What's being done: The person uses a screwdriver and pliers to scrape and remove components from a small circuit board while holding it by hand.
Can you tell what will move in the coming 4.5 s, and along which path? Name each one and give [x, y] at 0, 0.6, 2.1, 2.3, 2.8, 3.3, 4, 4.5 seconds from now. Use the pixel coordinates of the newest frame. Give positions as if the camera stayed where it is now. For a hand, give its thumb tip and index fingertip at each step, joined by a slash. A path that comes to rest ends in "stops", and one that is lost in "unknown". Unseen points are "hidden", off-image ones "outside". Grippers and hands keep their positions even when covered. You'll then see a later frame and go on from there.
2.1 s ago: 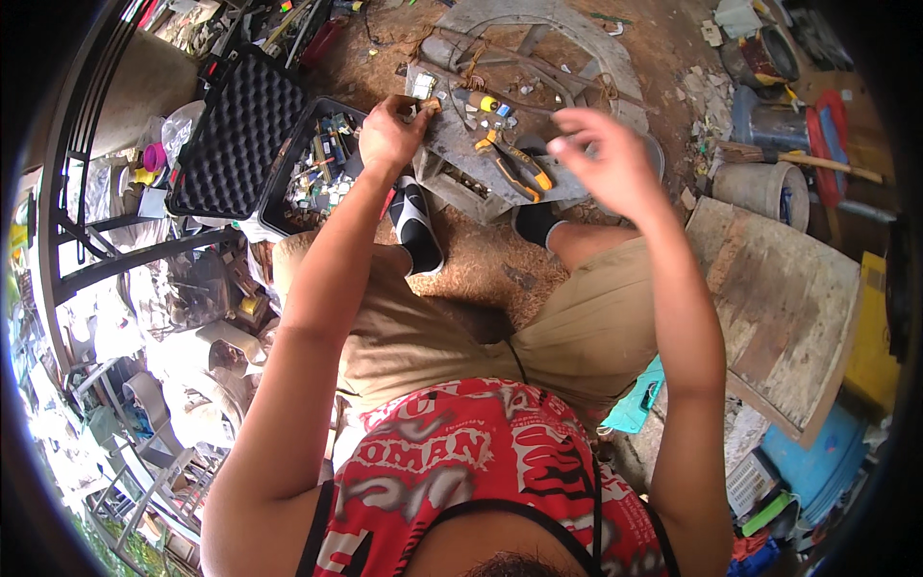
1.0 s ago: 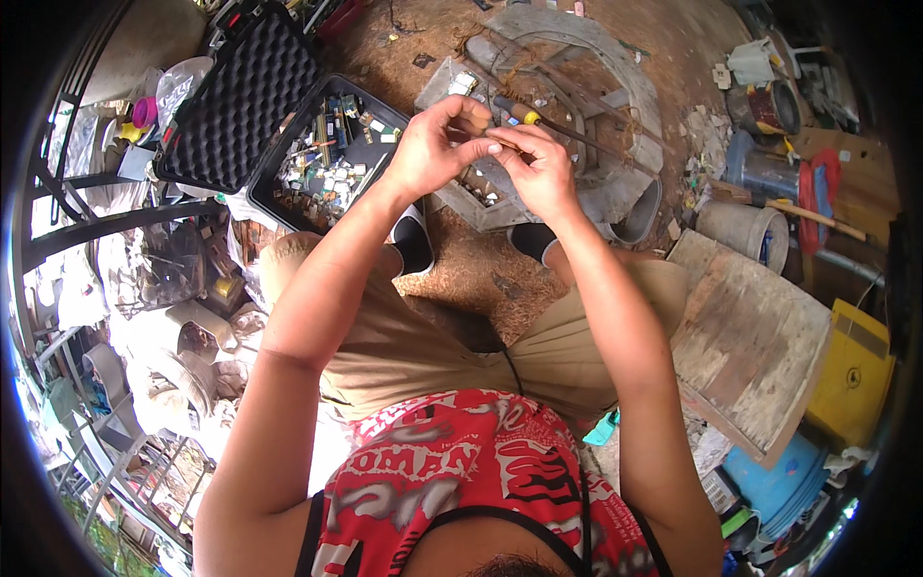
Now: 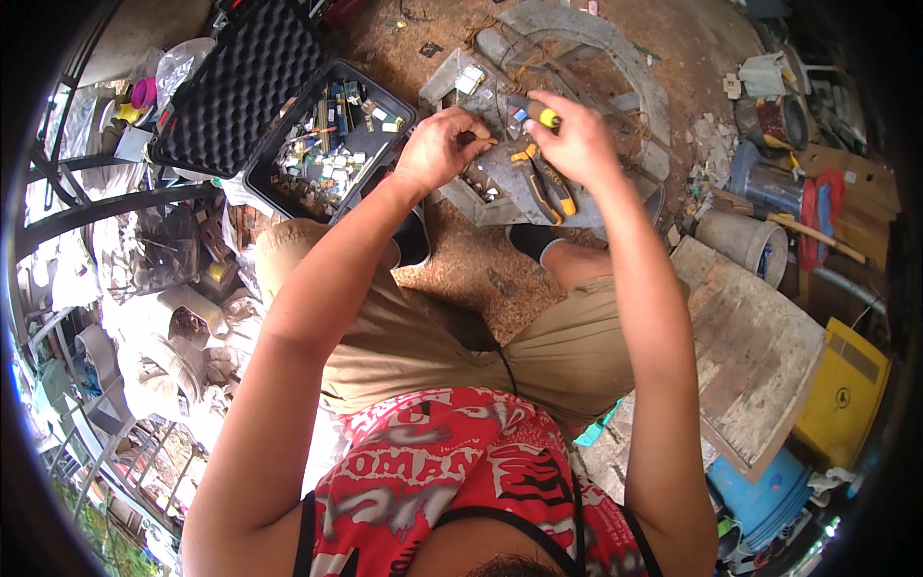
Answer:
yellow and gray screwdriver: [537, 113] [578, 113] [535, 102] [533, 100] [529, 105] [535, 100] [561, 172] [589, 189]
orange and black pliers: [539, 175] [539, 175] [539, 175] [539, 175] [779, 129] [704, 109] [534, 184] [534, 184]
small brown circuit board: [487, 141] [490, 140] [493, 131] [495, 131] [492, 131] [494, 130] [494, 120] [494, 110]
left hand: [483, 145]/[482, 131] [484, 144]/[483, 131] [491, 140]/[480, 130] [490, 138]/[479, 132] [489, 139]/[476, 133] [490, 138]/[482, 134] [487, 125]/[480, 117] [499, 124]/[503, 94]
right hand: [531, 124]/[536, 94] [564, 123]/[580, 89] [535, 121]/[582, 39] [534, 171]/[577, 114] [737, 157]/[745, 108] [653, 154]/[709, 87] [649, 169]/[642, 124] [595, 223]/[604, 185]

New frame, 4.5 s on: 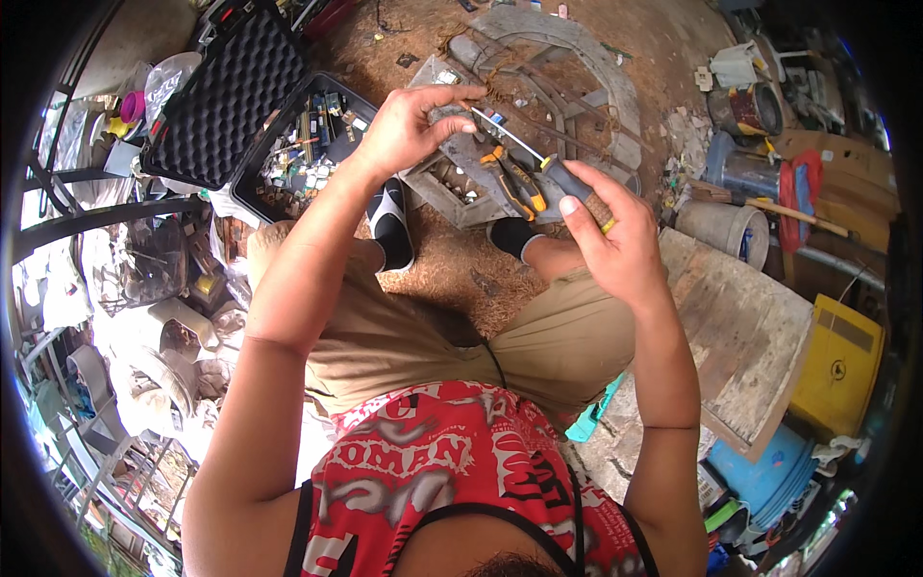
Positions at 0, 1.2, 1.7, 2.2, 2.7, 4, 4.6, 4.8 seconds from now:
yellow and gray screwdriver: [557, 172] [546, 181] [542, 178] [571, 156] [590, 141] hidden hidden hidden
orange and black pliers: [508, 175] [508, 175] [508, 175] [508, 175] [508, 175] [539, 157] [537, 111] [537, 115]
small brown circuit board: [467, 108] [469, 97] [479, 94] [484, 99] [415, 44] [444, 50] [486, 75] [487, 79]
left hand: [472, 121]/[475, 93] [476, 115]/[480, 81] [463, 96]/[483, 70] [485, 112]/[492, 80] [398, 46]/[411, 25] [418, 49]/[446, 28] [465, 73]/[489, 57] [470, 83]/[490, 62]
right hand: [565, 202]/[571, 167] [550, 198]/[551, 163] [545, 197]/[547, 158] [582, 172]/[573, 144] [592, 160]/[590, 136] [540, 185]/[556, 159] [559, 166]/[562, 128] [559, 167]/[563, 136]

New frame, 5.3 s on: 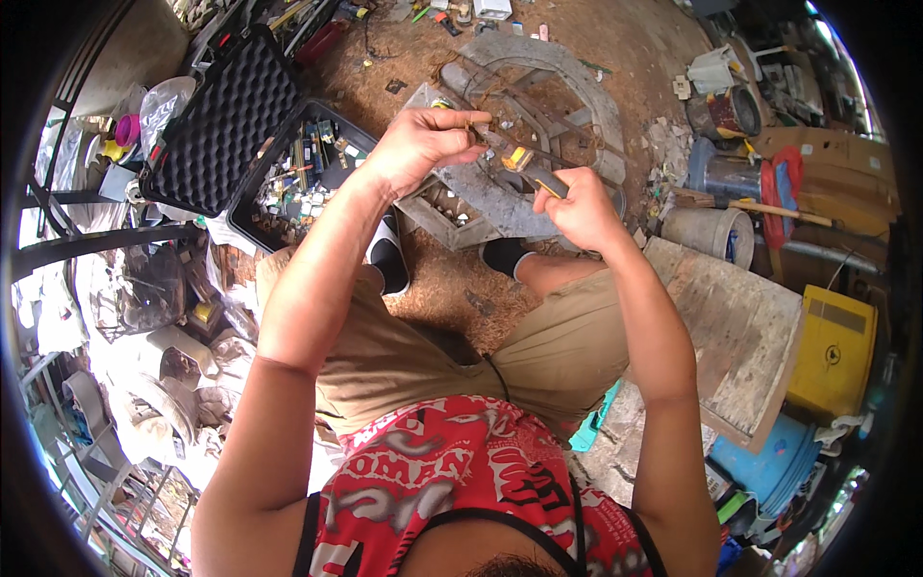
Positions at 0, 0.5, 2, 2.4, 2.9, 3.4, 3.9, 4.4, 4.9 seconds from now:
orange and black pliers: [525, 163] [514, 157] [567, 173] [562, 180] [555, 190] [548, 199] [524, 202] [533, 208] [526, 206]
small brown circuit board: [475, 134] [480, 121] [461, 117] [634, 189] hidden hidden hidden hidden hidden
small green circuit board with silver shield: hidden hidden hidden hidden hidden hidden [417, 114] [443, 140] [487, 170]
left hand: [477, 134]/[484, 118] [462, 118]/[481, 104] [457, 124]/[459, 106] [635, 192]/[629, 168] [646, 129]/[640, 121] [390, 126]/[379, 111] [427, 119]/[411, 114] [433, 143]/[432, 141] [482, 178]/[485, 158]
right hand: [551, 206]/[542, 209] [523, 218]/[520, 212] [567, 211]/[563, 194] [495, 229]/[492, 208] [506, 229]/[504, 217] [527, 218]/[536, 209] [525, 227]/[530, 206] [516, 207]/[527, 178] [489, 181]/[484, 163]

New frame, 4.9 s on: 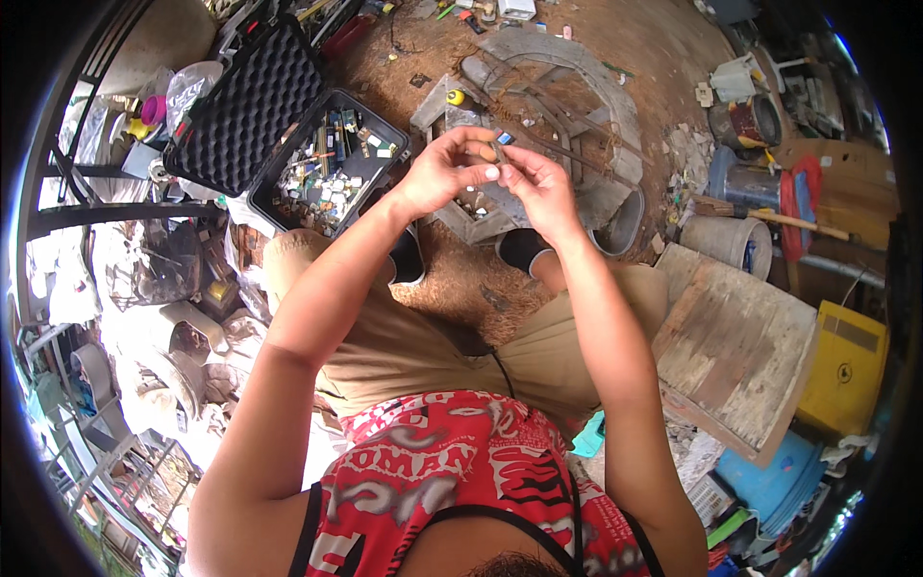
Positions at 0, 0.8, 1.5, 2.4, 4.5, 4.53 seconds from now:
yellow and gray screwdriver: [463, 100] [462, 96] [523, 112] [501, 110] stops
orange and black pliers: [532, 186] [511, 174] [511, 174] [511, 174] [607, 69] [624, 66]
small green circuit board with silver shield: [499, 157] [478, 141] [474, 159] [476, 160] [479, 150] [480, 152]
left hand: [494, 164]/[497, 146] [470, 145]/[463, 137] [470, 167]/[464, 158] [473, 166]/[467, 158] [479, 157]/[466, 152] [478, 159]/[466, 153]
right hand: [501, 168]/[497, 152] [456, 108]/[461, 82] [506, 128]/[524, 89] [490, 125]/[499, 76] [579, 128]/[615, 60] [577, 130]/[611, 63]

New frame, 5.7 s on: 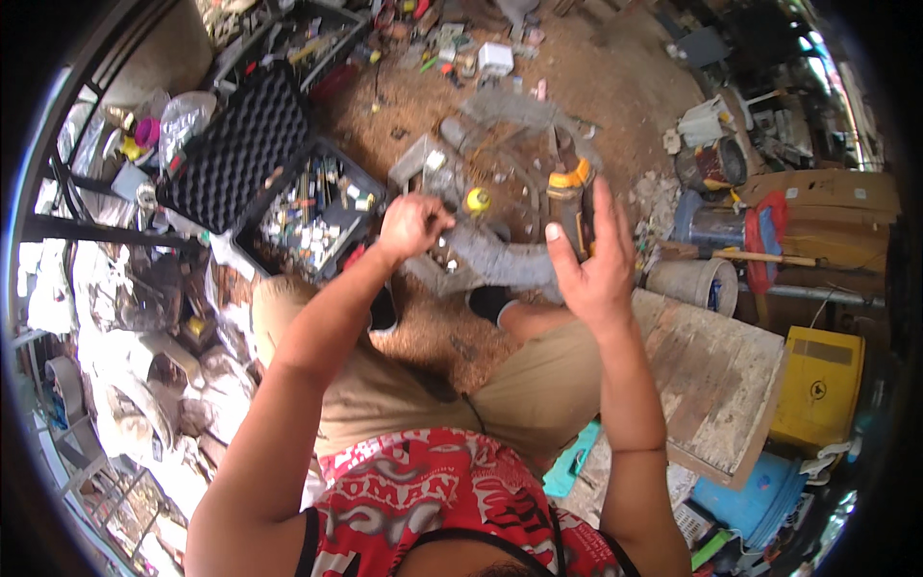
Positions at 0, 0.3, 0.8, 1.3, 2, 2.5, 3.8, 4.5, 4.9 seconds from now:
yellow and gray screwdriver: [475, 202] [466, 183] [468, 203] [512, 253] [512, 248] [491, 257] [490, 251] [496, 231] [517, 215]
orange and black pliers: [570, 190] [480, 239] [483, 251] stops
left hand: [447, 223]/[442, 222] [449, 214]/[437, 210] [465, 217]/[457, 210] [461, 219]/[445, 215] [442, 179]/[461, 157] [440, 170]/[461, 159] [439, 176]/[440, 164] [452, 182]/[458, 156] [460, 194]/[467, 167]
right hand: [547, 232]/[586, 179] [481, 262]/[498, 227] [527, 230]/[552, 186] [524, 267]/[527, 234] [526, 283]/[519, 240] [496, 270]/[494, 238] [494, 267]/[492, 232] [511, 262]/[499, 218] [540, 242]/[521, 212]

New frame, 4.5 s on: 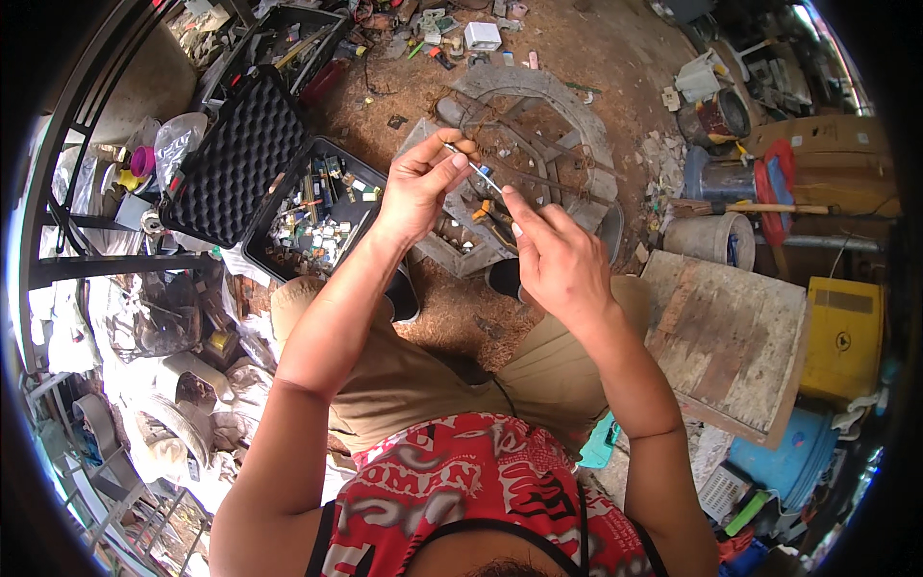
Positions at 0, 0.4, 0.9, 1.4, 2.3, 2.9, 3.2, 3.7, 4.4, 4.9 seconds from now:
yellow and gray screwdriver: [508, 202] [527, 184] [564, 197] [517, 185] [543, 192] [505, 186] [515, 190] [542, 176] [617, 139] [542, 196]
small green circuit board with silver shield: [454, 151] [463, 160] [473, 158] [494, 179] [488, 176] [494, 178] [501, 183] [498, 184] [428, 133] [517, 194]
left hand: [456, 159]/[458, 132] [466, 170]/[469, 143] [472, 169]/[475, 138] [491, 189]/[494, 169] [479, 183]/[481, 161] [493, 182]/[503, 176] [495, 180]/[503, 172] [491, 178]/[499, 172] [422, 127]/[423, 117] [510, 190]/[514, 186]
right hand: [527, 231]/[509, 189] [553, 208]/[530, 179] [550, 214]/[550, 188] [509, 187]/[512, 172] [519, 193]/[531, 170] [513, 188]/[507, 168] [512, 187]/[509, 170] [513, 172]/[505, 173] [581, 133]/[579, 130] [522, 196]/[520, 191]

